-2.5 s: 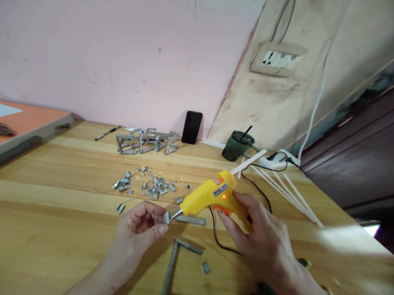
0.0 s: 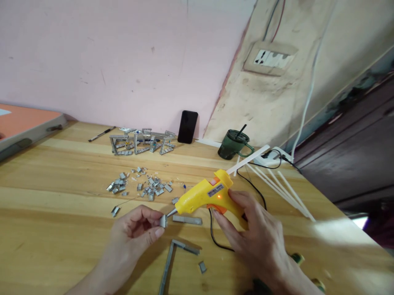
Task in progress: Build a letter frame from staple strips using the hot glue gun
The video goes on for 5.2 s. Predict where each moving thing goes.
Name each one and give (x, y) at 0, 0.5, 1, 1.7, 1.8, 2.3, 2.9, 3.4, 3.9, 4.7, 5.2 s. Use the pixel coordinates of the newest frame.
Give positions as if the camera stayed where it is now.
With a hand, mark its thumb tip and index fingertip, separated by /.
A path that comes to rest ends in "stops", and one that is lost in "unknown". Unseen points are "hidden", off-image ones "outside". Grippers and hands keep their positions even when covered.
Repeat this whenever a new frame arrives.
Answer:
yellow hot glue gun: (209, 194) (214, 187) (240, 183) (237, 192) stops
small angled staple strip piece: (163, 221) (163, 220) (144, 197) (158, 247) (157, 246) (158, 247) (156, 246) (156, 245) (152, 243) (156, 244) (160, 244)
left hand: (165, 228)/(159, 221) (164, 224)/(159, 219) (142, 205)/(139, 199) (155, 253)/(160, 245) (154, 252)/(157, 245) (156, 257)/(158, 245) (152, 254)/(156, 244) (154, 255)/(158, 241) (151, 248)/(156, 239) (156, 255)/(157, 243) (161, 254)/(161, 242)
right hand: (220, 209)/(227, 194) (219, 199)/(227, 185) (238, 187)/(248, 187) (177, 201)/(174, 206) (161, 206)/(158, 208) (156, 191)/(157, 200) (154, 188)/(153, 193) (148, 185)/(141, 184) (151, 188)/(147, 189) (127, 177)/(124, 180) (130, 178)/(127, 180)

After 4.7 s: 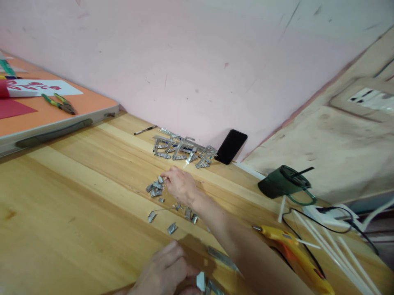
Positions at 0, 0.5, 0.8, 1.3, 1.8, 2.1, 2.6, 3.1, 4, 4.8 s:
short staple strip piece: hidden (163, 181) (178, 189) (197, 226) (189, 233) (190, 232) (189, 233) (189, 234) (191, 234) (213, 231)
left hand: outside/(200, 280) outside/(201, 278) (203, 294)/(199, 278) (198, 285)/(206, 288) (194, 285)/(205, 289) (195, 284)/(206, 291) (193, 286)/(203, 292) (194, 287)/(201, 290) (192, 283)/(200, 288) (193, 278)/(198, 280)
right hand: (165, 181)/(160, 182) (166, 182)/(162, 183) (179, 184)/(178, 186) (198, 230)/(194, 222) (192, 232)/(186, 231) (194, 233)/(188, 230) (192, 234)/(191, 235) (196, 233)/(192, 232) (197, 231)/(192, 235) (212, 230)/(206, 228)

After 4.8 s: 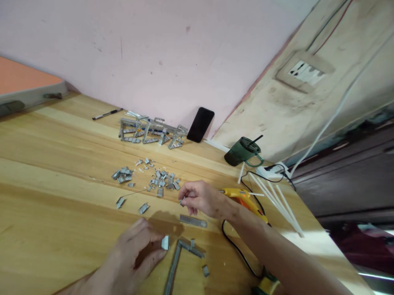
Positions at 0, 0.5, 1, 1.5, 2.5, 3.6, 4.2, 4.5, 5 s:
small angled staple strip piece: (165, 243) (158, 227) (153, 222) (153, 222) stops
short staple strip piece: (183, 202) (175, 217) (166, 217) (162, 215) (160, 219) (178, 204) (178, 202) (175, 203) (171, 204)
left hand: (162, 245)/(166, 245) (156, 230)/(158, 230) (149, 223)/(151, 224) (150, 223)/(151, 224) (150, 222)/(151, 223) stops
right hand: (182, 202)/(177, 201) (171, 213)/(170, 214) (172, 223)/(166, 211) (164, 218)/(165, 216) (163, 221)/(164, 220) (179, 207)/(175, 210) (179, 203)/(170, 201) (178, 200)/(172, 203) (175, 201)/(169, 203)

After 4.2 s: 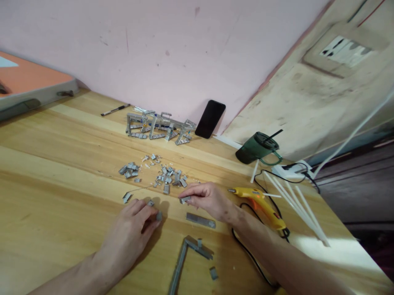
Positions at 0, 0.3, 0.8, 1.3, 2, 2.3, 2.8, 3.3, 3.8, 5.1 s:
short staple strip piece: (185, 200) (181, 201) (177, 201) (179, 197) stops
small staple strip piece: (214, 273) (214, 273) (214, 273) (214, 273) (216, 266) (196, 207) (199, 204) (202, 201) (202, 201) hidden
right hand: (185, 201)/(176, 198) (185, 198)/(178, 200) (181, 198)/(175, 201) (202, 203)/(203, 208) (220, 273)/(208, 270) (195, 208)/(193, 210) (199, 199)/(198, 204) (191, 182)/(184, 180) (183, 177)/(179, 180) (191, 191)/(188, 185)

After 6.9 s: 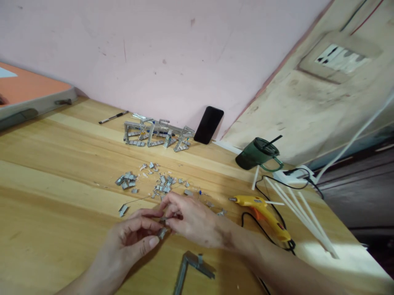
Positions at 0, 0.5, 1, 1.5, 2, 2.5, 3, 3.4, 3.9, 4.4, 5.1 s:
small angled staple strip piece: (159, 232) (158, 231) (153, 230) (154, 240) (156, 233) (160, 243) (160, 243) (160, 243) (159, 246) (160, 244) (162, 250)
small staple strip piece: (164, 222) (162, 222) (160, 223) (167, 205) (176, 224) (171, 239) (170, 241) (168, 242) (168, 243) (168, 242) (168, 251)
right hand: (171, 221)/(158, 214) (164, 229)/(157, 220) (162, 221)/(159, 216) (164, 206)/(167, 202) (175, 233)/(174, 222) (175, 246)/(170, 240) (172, 250)/(167, 244) (172, 251)/(167, 245) (169, 251)/(166, 246) (169, 249)/(165, 244) (172, 257)/(166, 240)

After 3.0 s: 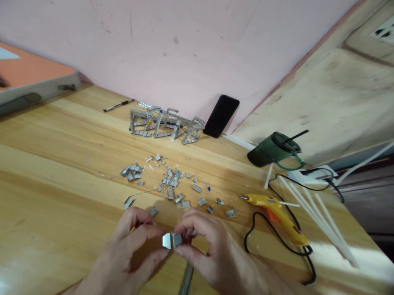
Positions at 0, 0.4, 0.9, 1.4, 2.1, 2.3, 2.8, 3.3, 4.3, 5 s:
small angled staple strip piece: (167, 241) (167, 242) (166, 244) (167, 242) (168, 246) (165, 247) (165, 252) stops
small staple strip piece: (177, 239) (175, 240) (175, 241) (175, 240) (174, 247) (172, 246) (173, 250) (173, 250) (173, 250) (171, 247)
small staple strip piece: (153, 211) (153, 211) (153, 211) (153, 211) (153, 211) (153, 211) (153, 220) (153, 211) stops
left hand: (163, 242)/(168, 236) (164, 244)/(169, 237) (162, 246)/(166, 239) (163, 244)/(169, 236) (159, 243)/(173, 237) (156, 246)/(170, 237) (157, 224)/(162, 213) (151, 199)/(150, 192) (147, 218)/(152, 205) (155, 245)/(158, 243)
right hand: (180, 248)/(175, 242) (180, 249)/(174, 243) (176, 248)/(173, 244) (176, 247)/(172, 242) (179, 254)/(173, 237) (181, 254)/(175, 242) (193, 248)/(187, 243) (224, 250)/(215, 245) (256, 267)/(248, 268) (181, 247)/(181, 251)

